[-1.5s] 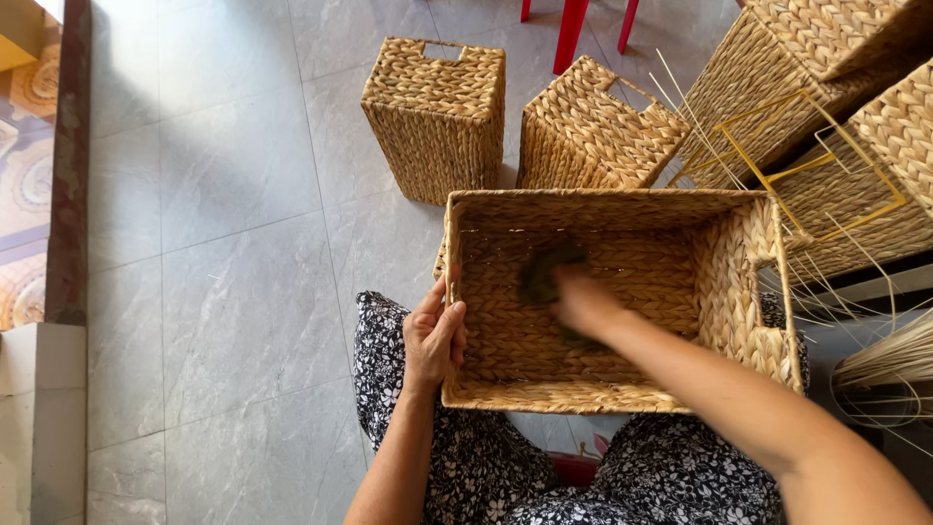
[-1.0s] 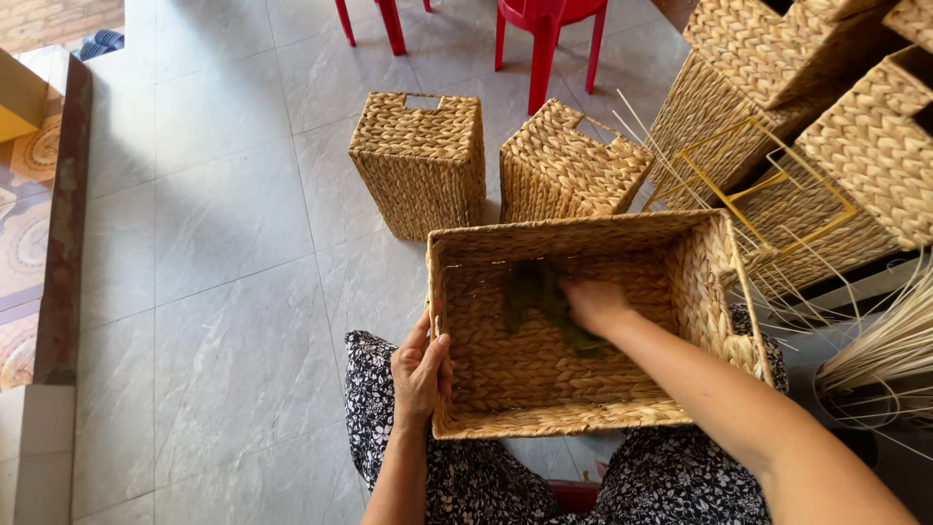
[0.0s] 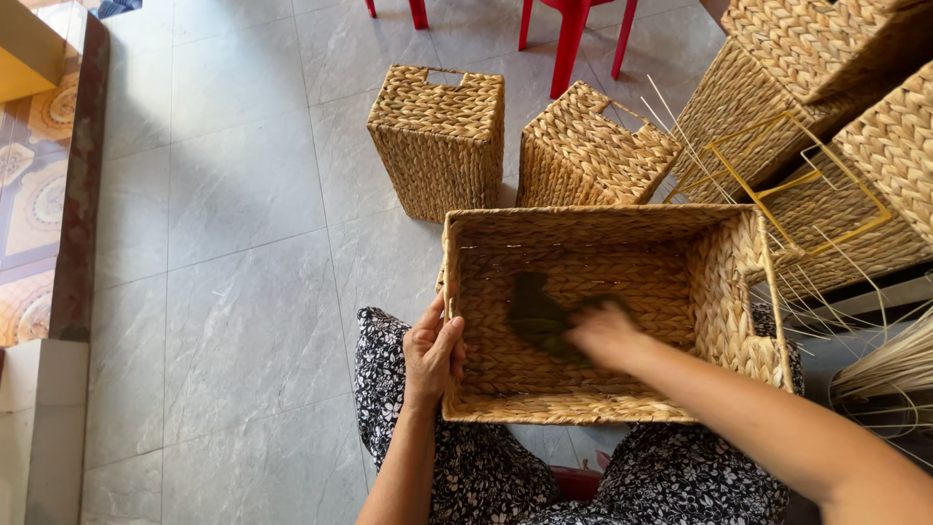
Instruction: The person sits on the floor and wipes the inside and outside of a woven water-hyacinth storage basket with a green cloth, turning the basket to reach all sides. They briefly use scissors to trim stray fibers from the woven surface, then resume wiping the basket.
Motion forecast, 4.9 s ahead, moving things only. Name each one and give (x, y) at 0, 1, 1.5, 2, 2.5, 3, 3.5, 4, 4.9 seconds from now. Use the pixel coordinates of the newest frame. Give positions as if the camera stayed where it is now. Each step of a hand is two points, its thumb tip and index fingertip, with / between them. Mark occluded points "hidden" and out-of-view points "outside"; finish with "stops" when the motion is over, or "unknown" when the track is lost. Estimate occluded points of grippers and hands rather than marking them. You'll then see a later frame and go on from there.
woven water-hyacinth basket: (609, 314) (613, 311) (616, 309) (608, 311) (596, 318) (545, 288) (520, 258) (500, 246) (525, 234)
green cloth: (548, 318) (547, 348) (572, 351) (539, 332) (621, 318) (672, 406) (578, 390) (576, 394) (597, 379)
left hand: (457, 319)/(449, 285) (460, 316)/(453, 280) (467, 312)/(459, 277) (456, 319)/(447, 284) (450, 311)/(447, 274) (423, 263)/(428, 189) (433, 169)/(454, 118) unknown
right hand: (595, 346)/(571, 336) (576, 375)/(549, 361) (594, 372)/(592, 371) (561, 317)/(538, 296) (642, 331)/(646, 314) (699, 382)/(679, 361) (559, 394)/(571, 360) (556, 401)/(566, 366) (595, 365)/(598, 359)

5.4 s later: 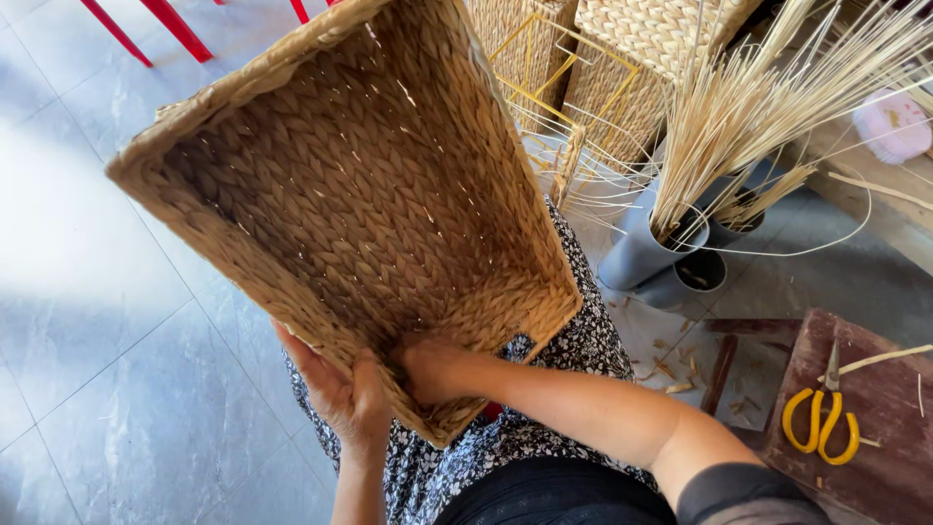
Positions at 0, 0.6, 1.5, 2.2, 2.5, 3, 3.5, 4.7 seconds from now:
woven water-hyacinth basket: (364, 211) (360, 215) (373, 215) (365, 217) (376, 216) (427, 205) (415, 213) (413, 205)
green cloth: (404, 365) (466, 302) (441, 323) (486, 297) (414, 350) (511, 278) (443, 342) (509, 295)
left hand: (364, 357)/(274, 321) (366, 362)/(276, 325) (365, 359)/(282, 322) (361, 365)/(275, 333) (366, 361)/(287, 323) (388, 335)/(321, 295) (378, 340)/(306, 297) (447, 397)/(396, 364)
right hand: (415, 384)/(393, 359) (474, 324)/(478, 314) (447, 342)/(440, 321) (484, 302)/(486, 291) (423, 378)/(418, 362) (515, 271)/(505, 263) (448, 354)/(431, 334) (516, 288)/(507, 262)

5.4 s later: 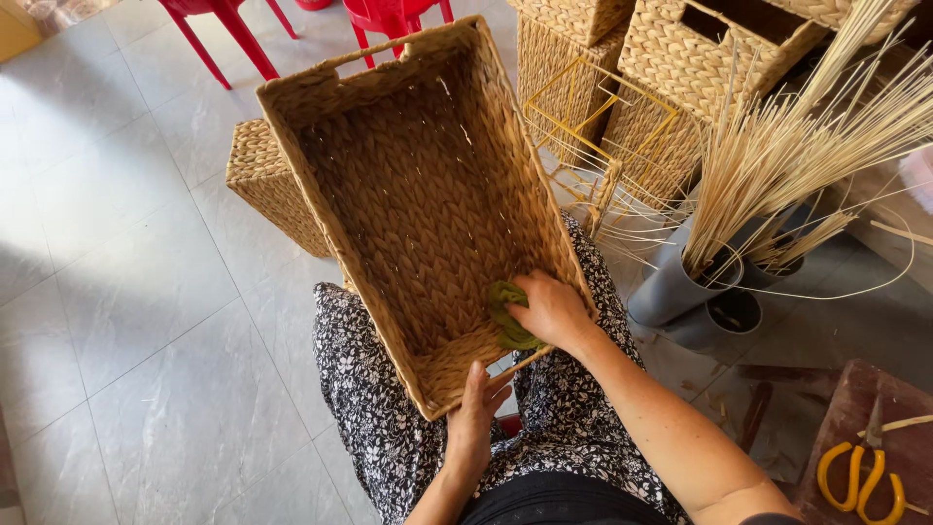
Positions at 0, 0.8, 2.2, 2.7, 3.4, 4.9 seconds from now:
woven water-hyacinth basket: (426, 216) (467, 250) (466, 281) (470, 264) (472, 272) (473, 275)
green cloth: (510, 314) (508, 333) (578, 308) (418, 376) (563, 317) (413, 387)
left hand: (476, 372)/(487, 365) (399, 382)/(410, 369) (360, 389)/(318, 330) (366, 386)/(325, 325) (369, 386)/(331, 329) (360, 391)/(324, 333)
right hand: (510, 309)/(516, 287) (515, 316)/(502, 305) (564, 307)/(559, 293) (419, 395)/(404, 380) (554, 314)/(553, 295) (416, 403)/(400, 390)

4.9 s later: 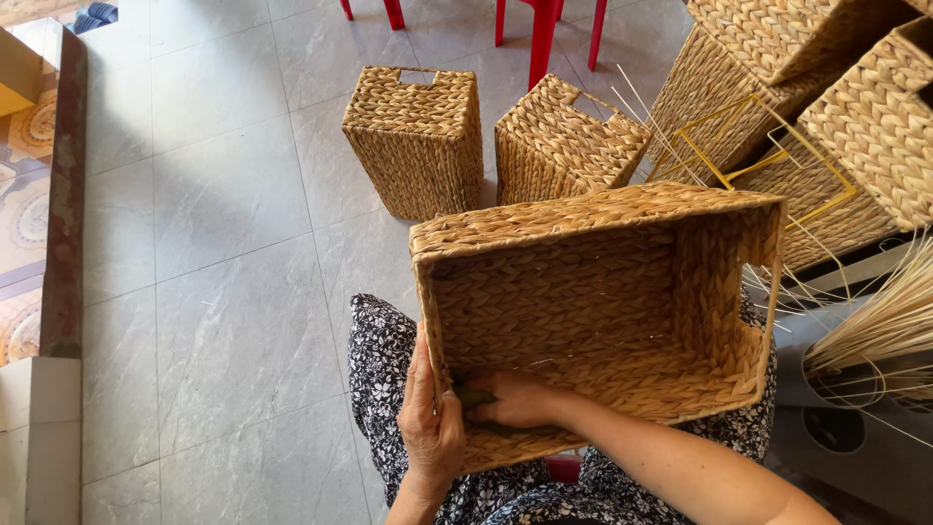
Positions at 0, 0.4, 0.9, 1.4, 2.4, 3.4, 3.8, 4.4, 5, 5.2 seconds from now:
green cloth: (475, 397) (620, 362) (555, 360) (536, 385) (490, 403) (487, 400) (655, 350) (494, 392) (666, 362) (608, 384)
right hand: (476, 416)/(459, 394) (620, 363)/(617, 346) (546, 376)/(551, 367) (544, 395)/(524, 369) (504, 412)/(489, 390) (489, 409)/(464, 387) (640, 344)/(631, 329) (502, 400)/(491, 385) (665, 371)/(663, 350) (610, 392)/(602, 368)

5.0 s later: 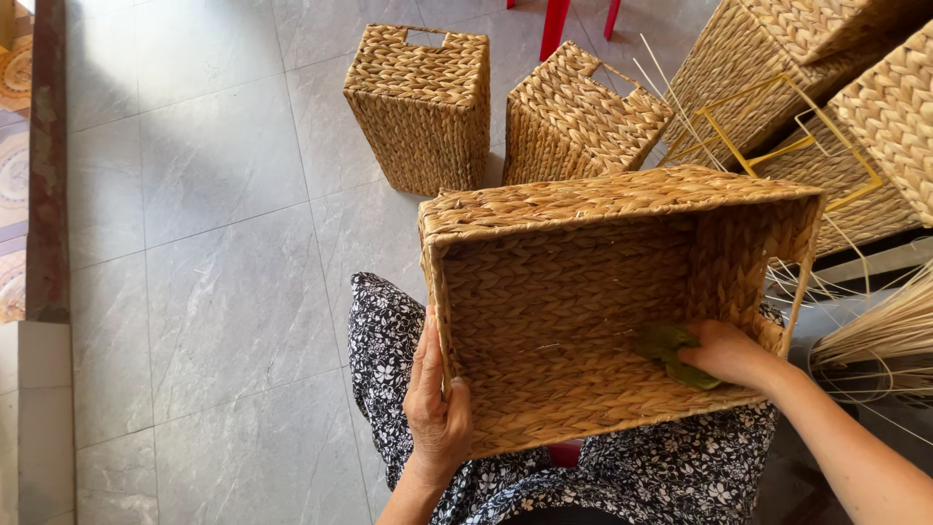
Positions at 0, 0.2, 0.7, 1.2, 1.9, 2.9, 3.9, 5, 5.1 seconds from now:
woven water-hyacinth basket: (612, 306) (618, 306) (605, 314) (618, 309) (590, 305) (582, 306) (315, 219) (331, 181) (331, 181)
green cloth: (671, 350) (611, 370) (547, 404) (601, 328) (638, 233) (627, 316) (664, 243) (606, 245) (612, 244)
left hand: (447, 383)/(433, 316) (449, 382)/(437, 314) (437, 398)/(423, 329) (448, 380)/(437, 309) (440, 374)/(426, 306) (432, 370)/(437, 341) (261, 321)/(224, 295) (387, 194)/(347, 158) (387, 192)/(345, 158)
right hand: (669, 360)/(668, 338) (612, 378)/(605, 354) (558, 408)/(540, 392) (601, 324)/(603, 299) (626, 250)/(632, 215) (647, 337)/(620, 312) (673, 253)/(680, 224) (618, 253)/(616, 226) (621, 253)/(619, 227)

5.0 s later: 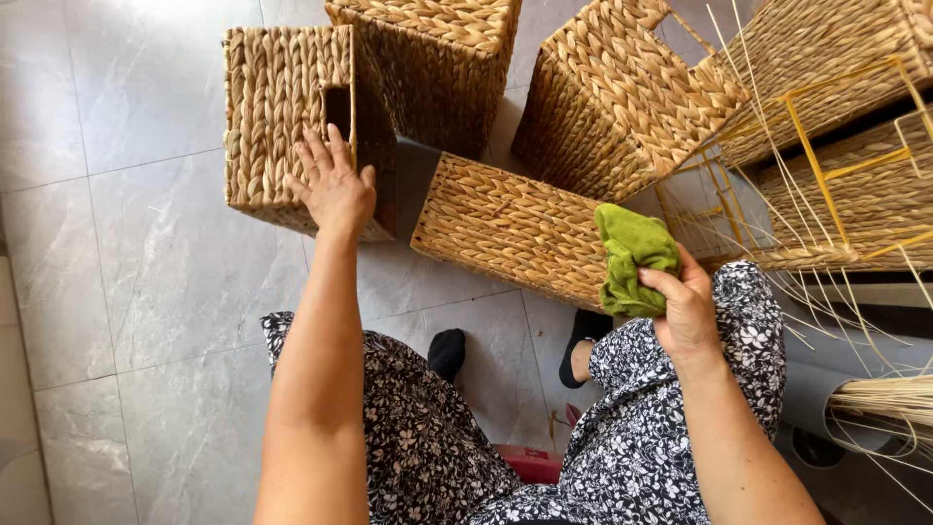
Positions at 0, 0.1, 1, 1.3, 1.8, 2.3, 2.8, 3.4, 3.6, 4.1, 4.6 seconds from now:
green cloth: (634, 260) (640, 258) (724, 164) (709, 157) (704, 155) (738, 138) (871, 181) (806, 413) (789, 433) (780, 434) (775, 444)
woven water-hyacinth basket: (624, 99) (624, 99) (624, 99) (624, 99) (625, 91) (646, 58) (691, 84) (624, 325) (609, 345) (598, 324) (592, 332)
left hand: (375, 159)/(326, 108) (376, 156)/(323, 108) (543, 110)/(529, 61) (572, 63)/(536, 19) (572, 45)/(541, 42) (547, 36)/(531, 28) (506, 170)/(495, 145) (466, 457)/(479, 444) (443, 468)/(439, 434) (392, 334)/(381, 332) (421, 318)/(426, 253)
right hand: (646, 272)/(649, 238) (650, 272)/(652, 238) (738, 159)/(748, 134) (723, 140)/(732, 123) (709, 123)/(706, 117) (741, 123)/(741, 109) (876, 188)/(870, 153) (801, 414)/(802, 384) (786, 435)/(787, 403) (774, 436)/(784, 402) (771, 443)/(788, 407)

